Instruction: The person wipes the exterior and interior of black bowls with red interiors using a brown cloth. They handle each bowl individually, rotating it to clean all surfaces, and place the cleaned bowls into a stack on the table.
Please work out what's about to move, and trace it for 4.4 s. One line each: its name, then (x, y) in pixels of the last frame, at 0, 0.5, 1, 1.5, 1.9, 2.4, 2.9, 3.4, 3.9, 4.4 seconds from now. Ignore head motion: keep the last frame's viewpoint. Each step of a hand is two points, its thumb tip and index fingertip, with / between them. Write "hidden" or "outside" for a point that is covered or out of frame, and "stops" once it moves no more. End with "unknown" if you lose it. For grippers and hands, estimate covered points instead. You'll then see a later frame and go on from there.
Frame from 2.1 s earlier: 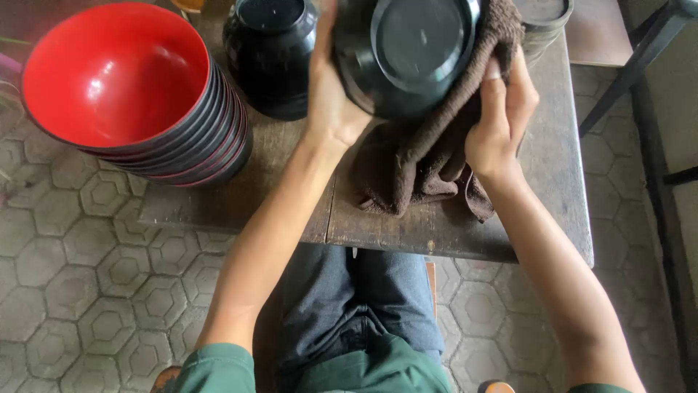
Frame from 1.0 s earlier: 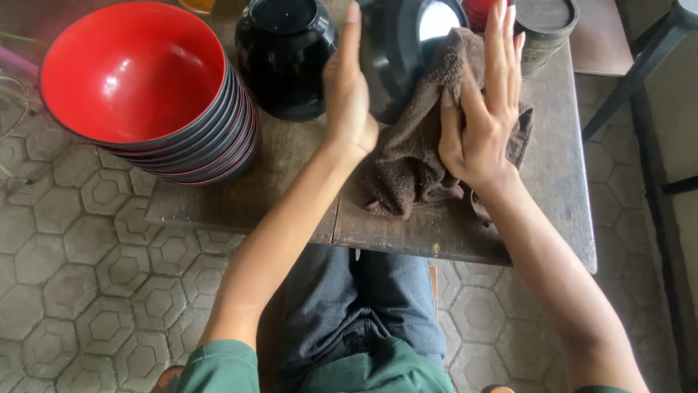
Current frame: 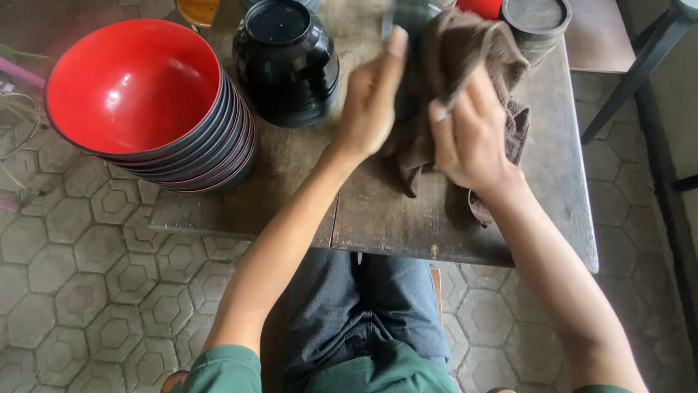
black bowl with red interior: (417, 57) (365, 50) (366, 54) (372, 58) (370, 49) (363, 51) (365, 57) (408, 57) (412, 69) (381, 40)
brown cloth: (458, 87) (460, 130) (523, 110) (436, 169) (431, 188) (439, 170) (434, 196) (434, 129) (447, 132) (421, 140)
left hand: (400, 42)/(384, 87) (314, 18)/(309, 68) (314, 16)/(330, 61) (328, 22)/(320, 73) (325, 16)/(314, 71) (317, 20)/outside (322, 25)/outside (396, 43)/(365, 92) (404, 42)/(366, 95) (331, 1)/(315, 69)
right hand: (440, 105)/(430, 62) (516, 48)/(531, 62) (681, 75)/(587, 22) (490, 80)/(468, 97) (391, 130)/(402, 177) (473, 125)/(457, 157) (394, 189)/(444, 196) (427, 126)/(446, 154) (465, 101)/(473, 61) (433, 113)/(448, 138)

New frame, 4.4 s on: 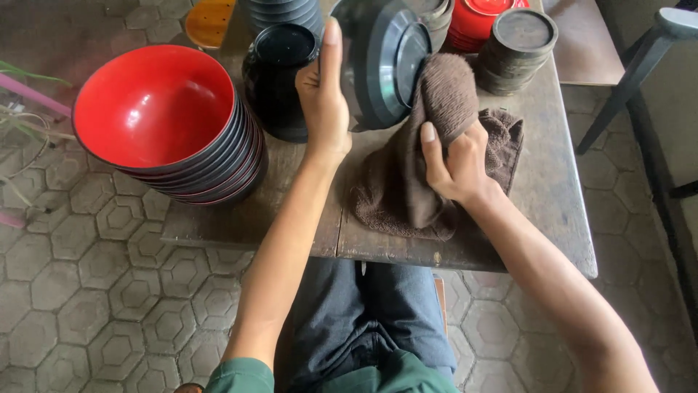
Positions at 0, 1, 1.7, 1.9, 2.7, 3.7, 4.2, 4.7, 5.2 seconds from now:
black bowl with red interior: (380, 63) (381, 68) (375, 63) (393, 75) (378, 69) (392, 77) (383, 74) (414, 113) (378, 75)
brown cloth: (420, 153) (421, 158) (414, 159) (425, 153) (415, 160) (420, 164) (417, 170) (442, 168) (421, 139)
left hand: (334, 31)/(320, 91) (351, 37)/(337, 88) (354, 40)/(337, 97) (391, 58)/(361, 109) (362, 43)/(341, 96) (386, 53)/(355, 104) (369, 47)/(340, 101) (417, 79)/(385, 125) (310, 43)/(335, 31)
right hand: (431, 127)/(445, 151) (433, 128)/(442, 143) (420, 138)/(443, 170) (434, 132)/(448, 149) (420, 138)/(437, 159) (428, 139)/(430, 116) (429, 118)/(431, 108) (444, 128)/(456, 85) (413, 152)/(433, 170)

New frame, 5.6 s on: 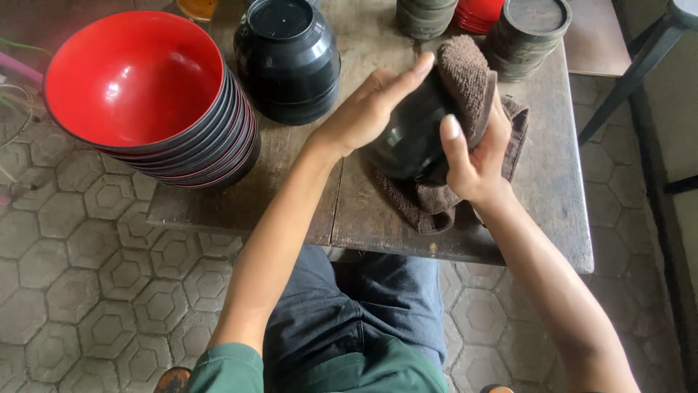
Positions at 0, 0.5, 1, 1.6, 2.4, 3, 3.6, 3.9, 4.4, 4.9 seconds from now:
black bowl with red interior: (417, 120) (393, 50) (453, 38) (399, 32) (443, 39) (465, 41) (461, 47) (451, 47) (432, 62) (437, 51)
brown cloth: (458, 120) (431, 150) (432, 172) (443, 137) (436, 137) (445, 125) (459, 112) (450, 127) stops
left hand: (424, 71)/(448, 82) (336, 21)/(377, 32) (462, 101)/(476, 79) (349, 24)/outside (422, 57)/(407, 10) (421, 53)/(424, 24) (423, 59)/(424, 22) (408, 57)/(409, 30) (421, 50)/(404, 43) (401, 46)/(398, 14)
right hand: (450, 119)/(449, 72) (425, 107)/(436, 58) (468, 99)/(460, 80) (499, 66)/(470, 54) (382, 153)/(390, 109) (430, 145)/(404, 98) (417, 138)/(429, 76) (408, 164)/(397, 118) (433, 154)/(396, 117) (408, 155)/(391, 111)

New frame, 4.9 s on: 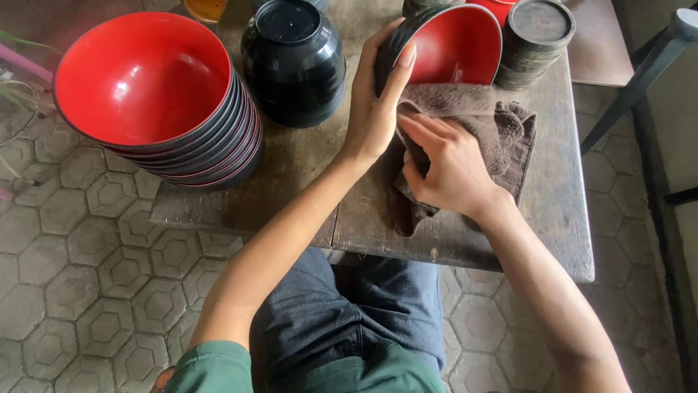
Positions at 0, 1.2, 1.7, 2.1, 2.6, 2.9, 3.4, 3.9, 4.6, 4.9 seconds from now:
black bowl with red interior: (442, 60) (454, 60) (452, 58) (444, 69) (465, 57) (440, 70) (461, 60) (463, 68) (467, 60) (482, 73)
brown cloth: (453, 133) (459, 128) (455, 128) (454, 137) (456, 131) (456, 135) (470, 128) (468, 139) (478, 129) (460, 147)
left hand: (407, 54)/(404, 24) (404, 60)/(402, 22) (411, 74)/(394, 13) (437, 70)/(420, 40) (418, 64)/(422, 39) (415, 54)/(419, 56) (410, 48)/(420, 41) (421, 64)/(404, 22) (439, 73)/(429, 44) (437, 95)/(435, 59)
right hand: (411, 161)/(394, 118) (414, 150)/(406, 102) (414, 147)/(409, 100) (425, 158)/(391, 119) (430, 138)/(405, 100) (426, 153)/(393, 121) (439, 130)/(417, 102) (409, 148)/(397, 105) (431, 145)/(423, 88) (470, 128)/(475, 99)

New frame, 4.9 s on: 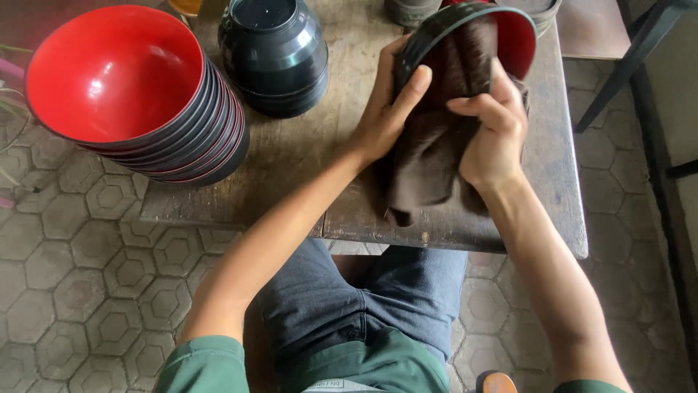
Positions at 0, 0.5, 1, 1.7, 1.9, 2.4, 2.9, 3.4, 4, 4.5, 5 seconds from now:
black bowl with red interior: (467, 49) (457, 51) (445, 49) (454, 65) (451, 52) (446, 58) (306, 80) (233, 84) (119, 60) (106, 61) (106, 61)
brown cloth: (442, 126) (471, 114) (449, 122) (469, 110) (470, 105) (441, 150) (415, 155) stops
left hand: (421, 76)/(418, 39) (405, 67)/(405, 9) (390, 42)/(404, 4) (416, 53)/(428, 27) (428, 72)/(415, 17) (428, 96)/(412, 16) (258, 136)/(257, 77) (304, 212)/(243, 183) (257, 166)/(248, 143) (311, 149)/(280, 101) (329, 136)/(284, 85)
right hand: (456, 107)/(460, 77) (423, 135)/(427, 54) (412, 156)/(387, 100) (400, 144)/(412, 60) (421, 139)/(449, 60) (550, 127)/(513, 36) (440, 97)/(427, 45) (273, 5)/(260, 26) (173, 6)/outside (234, 56)/outside (242, 62)/outside

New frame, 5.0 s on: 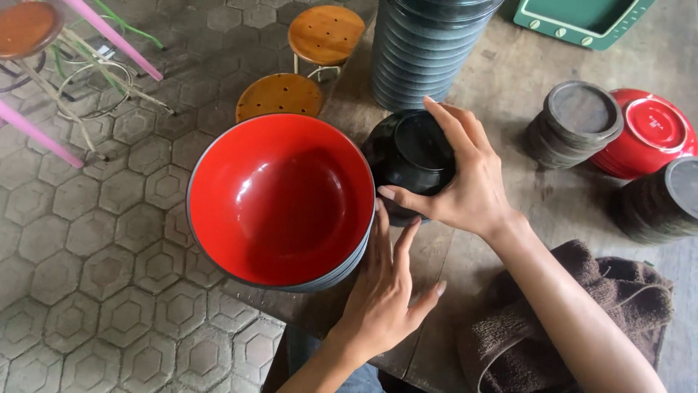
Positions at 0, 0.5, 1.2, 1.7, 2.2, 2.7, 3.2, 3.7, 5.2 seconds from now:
brown cloth: (534, 327) (534, 327) (534, 327) (534, 327) (534, 327) (534, 327) (534, 327) (534, 327) (600, 349)
black bowl with red interior: (412, 155) (414, 153) (420, 153) (424, 155) (430, 153) (433, 150) (500, 171) (628, 238) (581, 244)
left hand: (445, 283)/(415, 216) (443, 287)/(414, 221) (442, 284)/(409, 221) (442, 285)/(404, 217) (441, 281)/(400, 215) (442, 281)/(399, 215) (448, 289)/(398, 213) (547, 231)/(576, 192) (591, 253)/(539, 275)
right hand: (386, 191)/(426, 99) (387, 188)/(428, 102) (390, 182)/(428, 106) (408, 154)/(426, 114) (413, 144)/(429, 110) (428, 132)/(443, 103) (553, 188)/(558, 118) outside outside

